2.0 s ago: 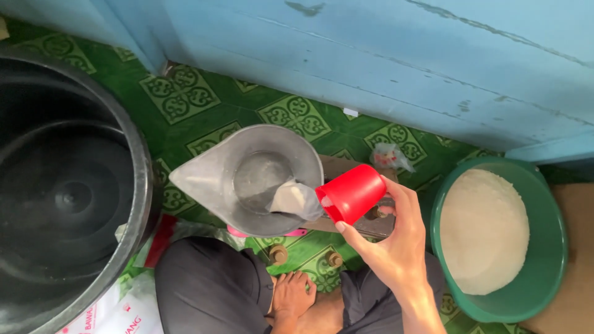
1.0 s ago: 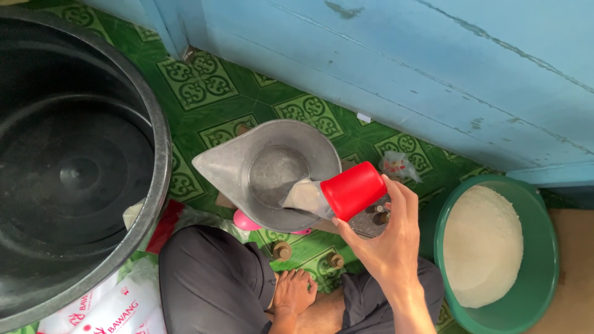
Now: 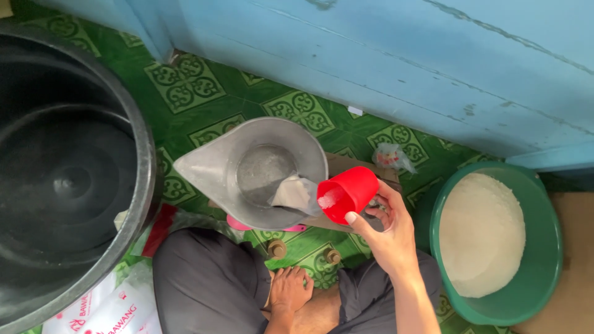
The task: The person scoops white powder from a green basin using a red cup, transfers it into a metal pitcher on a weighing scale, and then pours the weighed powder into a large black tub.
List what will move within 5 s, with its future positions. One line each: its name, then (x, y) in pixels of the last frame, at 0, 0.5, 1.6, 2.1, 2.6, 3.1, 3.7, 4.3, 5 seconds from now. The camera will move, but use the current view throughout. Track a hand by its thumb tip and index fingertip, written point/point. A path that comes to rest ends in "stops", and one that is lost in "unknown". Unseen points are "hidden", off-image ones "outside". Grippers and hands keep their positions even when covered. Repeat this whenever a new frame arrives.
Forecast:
red plastic cup: (348, 194) (467, 236) (482, 259) (479, 255) (507, 264) (499, 246) (388, 200) (332, 189) (325, 185)
right hand: (351, 220)/(371, 183) (479, 258)/(486, 237) (471, 269)/(502, 260) (481, 263)/(493, 260) (513, 277)/(520, 271) (510, 264)/(519, 247) (386, 232)/(418, 186) (322, 222)/(360, 172) (316, 222)/(354, 169)

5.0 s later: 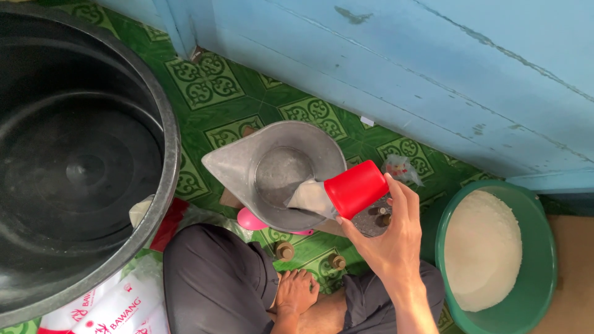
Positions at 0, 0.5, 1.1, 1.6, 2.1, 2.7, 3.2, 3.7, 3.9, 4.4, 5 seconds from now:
red plastic cup: (356, 188) (359, 190) (428, 218) (505, 274) (488, 264) (492, 271) (511, 274) (487, 241) (451, 225) (378, 194) (356, 190)
right hand: (344, 223)/(387, 175) (349, 221)/(386, 178) (438, 241)/(450, 212) (506, 285)/(520, 283) (472, 270)/(507, 263) (492, 283)/(503, 281) (518, 287)/(523, 283) (501, 263)/(507, 242) (464, 247)/(473, 220) (369, 223)/(402, 184) (345, 222)/(384, 177)

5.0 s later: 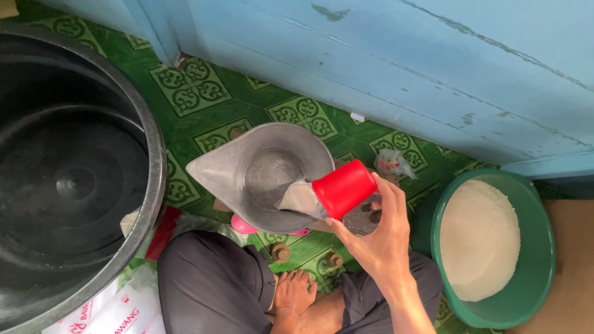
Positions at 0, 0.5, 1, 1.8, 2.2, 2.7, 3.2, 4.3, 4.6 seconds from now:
red plastic cup: (344, 189) (341, 189) (354, 192) (498, 255) (519, 266) (489, 251) (493, 257) (488, 237) (430, 213)
right hand: (334, 223)/(373, 176) (332, 224)/(372, 175) (353, 221)/(376, 183) (505, 274)/(514, 260) (495, 272)/(542, 273) (474, 258)/(507, 253) (494, 269)/(506, 267) (500, 257)/(508, 239) (439, 240)/(455, 207)

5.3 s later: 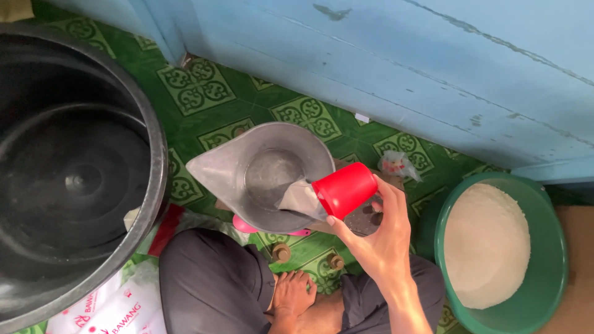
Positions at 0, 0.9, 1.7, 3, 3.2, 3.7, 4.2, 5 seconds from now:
red plastic cup: (345, 190) (335, 185) (338, 186) (534, 273) (513, 267) (493, 266) (509, 270) (487, 237)
right hand: (333, 222)/(369, 178) (325, 220)/(363, 171) (327, 222)/(367, 172) (516, 281)/(553, 287) (493, 280)/(539, 274) (480, 278)/(508, 266) (512, 283)/(520, 279) (498, 260)/(508, 238)

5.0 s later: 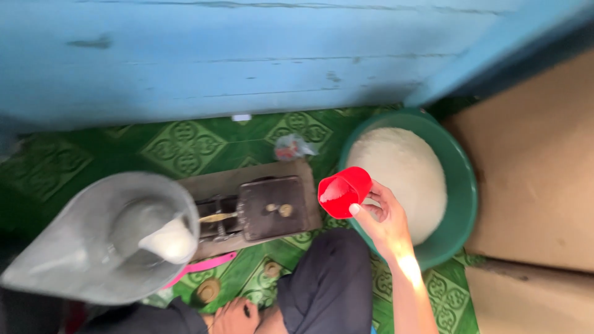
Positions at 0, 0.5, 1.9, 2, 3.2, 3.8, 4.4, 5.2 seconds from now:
red plastic cup: (344, 192) (209, 216) (124, 237) (126, 236) (402, 199) (388, 200) (388, 199) (396, 192)
right hand: (357, 211)/(364, 183) (218, 249)/(233, 194) (138, 277)/(139, 212) (139, 276)/(141, 211) (403, 215)/(418, 203) (378, 219)/(408, 197) (386, 213)/(405, 199) (401, 208)/(412, 192)

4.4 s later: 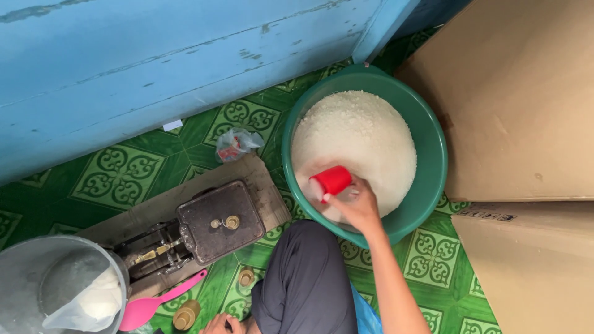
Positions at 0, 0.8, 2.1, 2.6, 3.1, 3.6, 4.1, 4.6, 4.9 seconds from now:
red plastic cup: (330, 183) (322, 181) outside outside outside outside (22, 324) (178, 252) (290, 203)
left hand: (233, 320)/(231, 322) (230, 324)/(227, 325) (210, 326)/(209, 330) (210, 326)/(209, 330) (207, 328)/(207, 333) (209, 326)/(208, 332) (207, 326)/(207, 331) (211, 326)/(211, 327) (214, 327)/(215, 331)
right hand: (329, 199)/(349, 176) (329, 200)/(341, 175) outside outside outside outside outside/(46, 289) (190, 281)/(198, 229) (298, 226)/(310, 192)

